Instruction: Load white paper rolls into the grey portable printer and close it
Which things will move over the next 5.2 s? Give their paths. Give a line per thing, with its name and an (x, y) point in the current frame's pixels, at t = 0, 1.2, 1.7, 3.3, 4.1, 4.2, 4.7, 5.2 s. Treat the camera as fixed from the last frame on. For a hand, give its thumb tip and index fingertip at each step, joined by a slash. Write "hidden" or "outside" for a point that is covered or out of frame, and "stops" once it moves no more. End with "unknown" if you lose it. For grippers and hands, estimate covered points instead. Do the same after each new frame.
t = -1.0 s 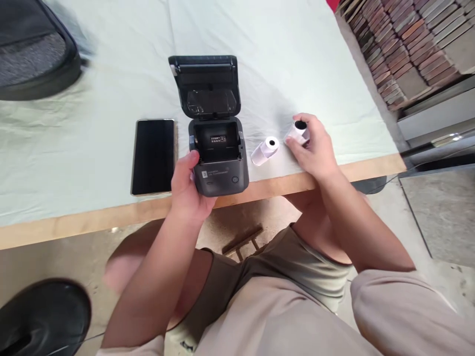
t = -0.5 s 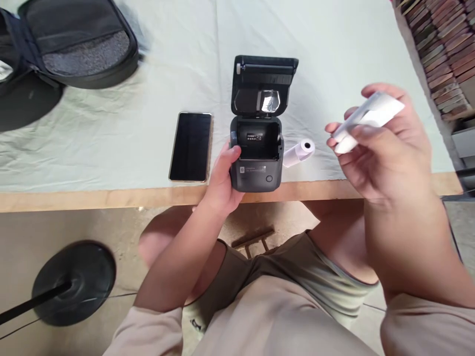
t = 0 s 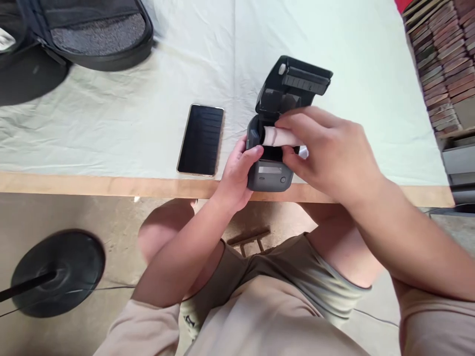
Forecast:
white paper roll with wide core: (281, 136) (276, 170) (270, 172) hidden (349, 137) stops
white paper roll with narrow core: (304, 152) (304, 152) (304, 152) (304, 152) (306, 149) (308, 147) (331, 153) (331, 158)
left hand: (266, 138)/(264, 137) (275, 168)/(262, 138) (242, 132)/(259, 142) (248, 126)/(264, 143) stops
right hand: (294, 145)/(275, 131) (299, 111)/(287, 96) (260, 156)/(244, 122) unknown

